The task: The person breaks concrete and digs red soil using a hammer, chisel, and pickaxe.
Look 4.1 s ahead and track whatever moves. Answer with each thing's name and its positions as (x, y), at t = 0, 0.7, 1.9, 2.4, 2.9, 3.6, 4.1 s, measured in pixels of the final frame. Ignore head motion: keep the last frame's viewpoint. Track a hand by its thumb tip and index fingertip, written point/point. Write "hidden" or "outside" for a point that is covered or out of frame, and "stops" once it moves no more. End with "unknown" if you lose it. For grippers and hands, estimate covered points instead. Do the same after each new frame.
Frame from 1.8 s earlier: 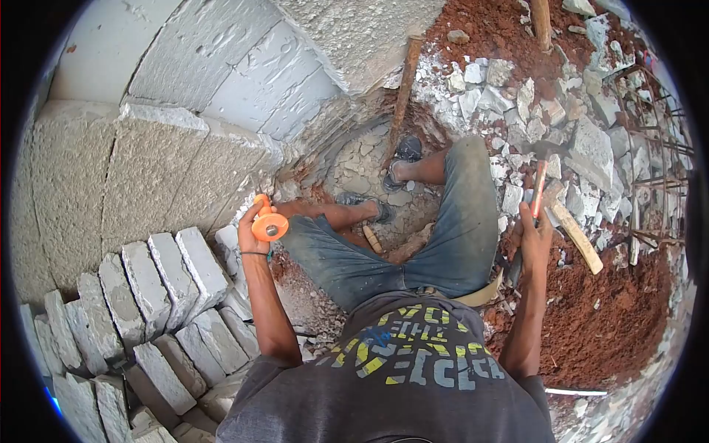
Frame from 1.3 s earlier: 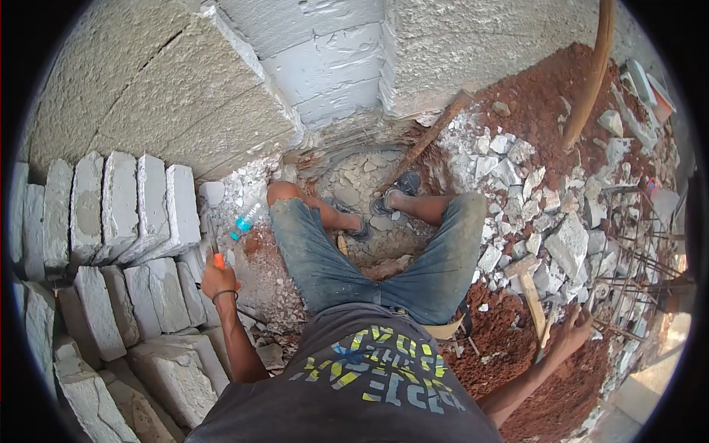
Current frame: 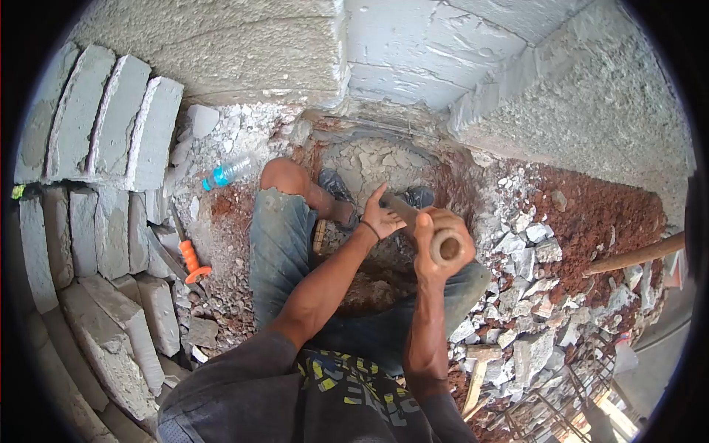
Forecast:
long rusty digging bar: (412, 218) (396, 206) (397, 236) (396, 226) (402, 225) (422, 248) (453, 240)
left hand: (387, 187)/(405, 204) (384, 147)/(383, 150) (401, 169)/(397, 173) (401, 158)/(402, 160) (404, 160)/(404, 162) (414, 163)/(414, 166) (420, 159)/(418, 160)
right hand: (423, 213)/(430, 233) (408, 222)/(413, 235) (417, 286)/(430, 290) (418, 249)/(429, 261) (425, 230)/(434, 242) (449, 244)/(453, 257) (515, 277)/(518, 284)

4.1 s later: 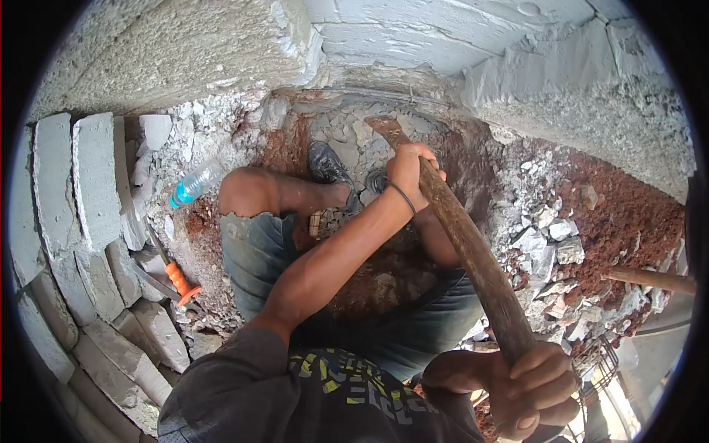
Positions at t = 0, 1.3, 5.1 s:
long rusty digging bar: (465, 238) (435, 155) (428, 142)
left hand: (426, 149)/(424, 152) (397, 105)/(396, 110) (384, 107)/(389, 109)
right hand: (523, 406)/(526, 399) (486, 210)/(495, 222) (498, 155)/(499, 160)

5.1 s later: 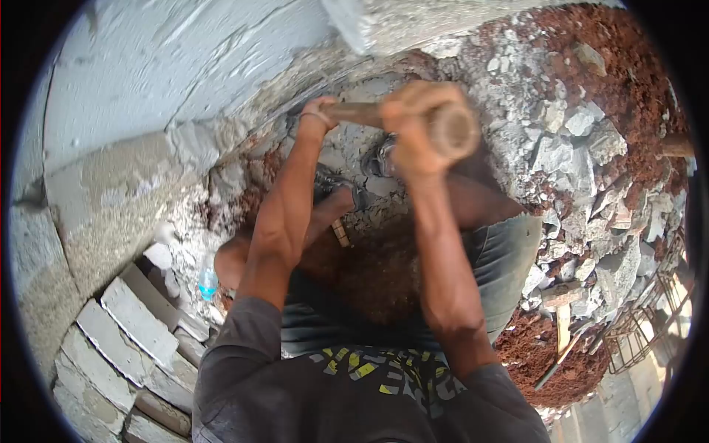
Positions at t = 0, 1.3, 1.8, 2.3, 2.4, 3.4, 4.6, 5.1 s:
long rusty digging bar: (366, 114) (397, 135) (417, 183) (500, 277) (488, 242) (317, 181) (348, 129) (341, 129)
left hand: (325, 98)/(329, 97) (323, 102)/(317, 111) (329, 107)/(325, 117) (386, 144)/(382, 156) (360, 126)/(355, 139) (298, 132)/(297, 136) (318, 100)/(312, 104) (312, 104)/(308, 108)
right hand: (401, 100)/(405, 108) (548, 255)/(555, 271) (575, 364)/(585, 354) unknown

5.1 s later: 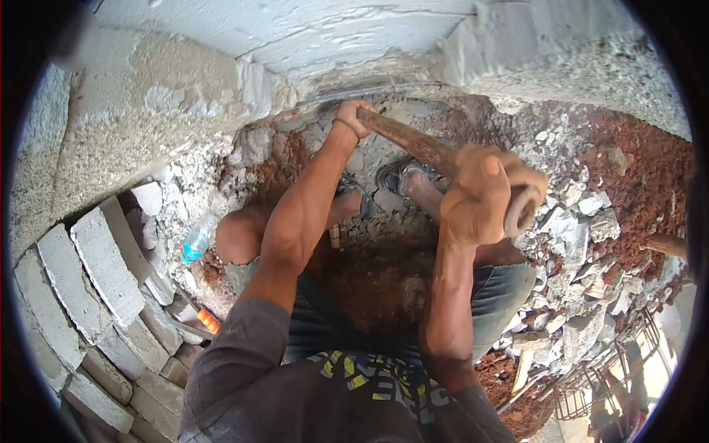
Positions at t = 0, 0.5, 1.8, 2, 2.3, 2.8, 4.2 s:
long rusty digging bar: (410, 141) (425, 149) (518, 312) (463, 230) (507, 323) (436, 230) (446, 205)
left hand: (366, 103)/(362, 105) (373, 104)/(375, 106) (491, 194)/(484, 197) (438, 141)/(432, 143) (474, 217)/(469, 222) (399, 148)/(395, 154) (429, 129)/(431, 133)
right hand: (494, 169)/(502, 185) (532, 184)/(522, 202) (554, 436)/(549, 435) (523, 333)/(520, 338) outside (510, 329)/(519, 339) (497, 305)/(505, 322)

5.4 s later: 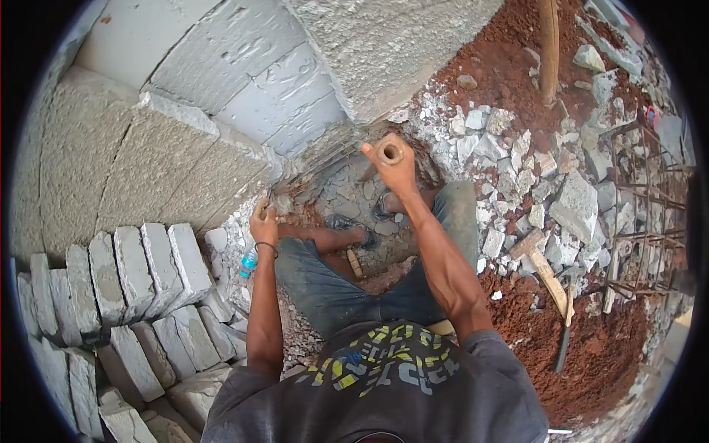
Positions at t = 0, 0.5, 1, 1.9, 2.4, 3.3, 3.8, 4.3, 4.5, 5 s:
claw hammer with orange and black handle: (568, 315) (568, 315) (568, 315) (568, 315) (568, 315) (568, 315) (568, 315) (568, 314) (569, 309) (584, 302)
long rusty digging bar: (377, 165) (438, 150) (446, 166) (490, 205) stops
left hand: (274, 206)/(272, 199) (284, 231)/(277, 217) (350, 257)/(352, 245) (352, 256)/(353, 245) (354, 260)/(357, 250) (354, 259)/(357, 250) (357, 261)/(360, 252) (360, 257)/(364, 251) (358, 256)/(361, 249) (300, 247)/(297, 237)
right hand: (362, 151)/(378, 158) (453, 86)/(463, 98) (499, 112)/(505, 127) (445, 194)/(461, 183) (379, 253)/(388, 244) (385, 252)/(394, 244) (390, 251)/(393, 242) (565, 316)/(579, 314) (565, 326)/(576, 325) (570, 314)/(579, 317)

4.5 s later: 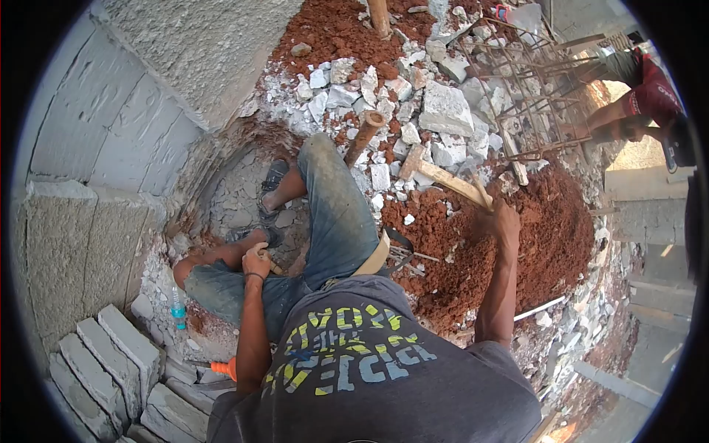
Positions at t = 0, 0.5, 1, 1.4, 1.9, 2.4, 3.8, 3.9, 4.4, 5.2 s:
chisel with orange grip and guard: (218, 367) (218, 367) (233, 366) (211, 359) (143, 294) (189, 235) (313, 215) (324, 212) (267, 195) (240, 174)
claw hammer with orange and black handle: (486, 199) (491, 191) (348, 170) (282, 253) (302, 201) (309, 191) (512, 257) (512, 258) (523, 243) (508, 211)
left hand: (265, 251)/(264, 244) (208, 267)/(201, 259) (218, 344)/(213, 336) (185, 317)/(183, 305) (144, 318)/(135, 283) (178, 238)/(176, 231) (289, 188)/(291, 198) (299, 187)/(301, 196) (255, 169)/(255, 183) (246, 166)/(251, 155)
right hand: (490, 212)/(499, 206) (487, 199)/(499, 198) (343, 196)/(345, 205) (293, 272)/(297, 262) (298, 233)/(303, 224) (306, 211)/(311, 211) (518, 260)/(522, 262) (517, 260)/(521, 263) (529, 247)/(519, 259) (496, 200)/(502, 198)

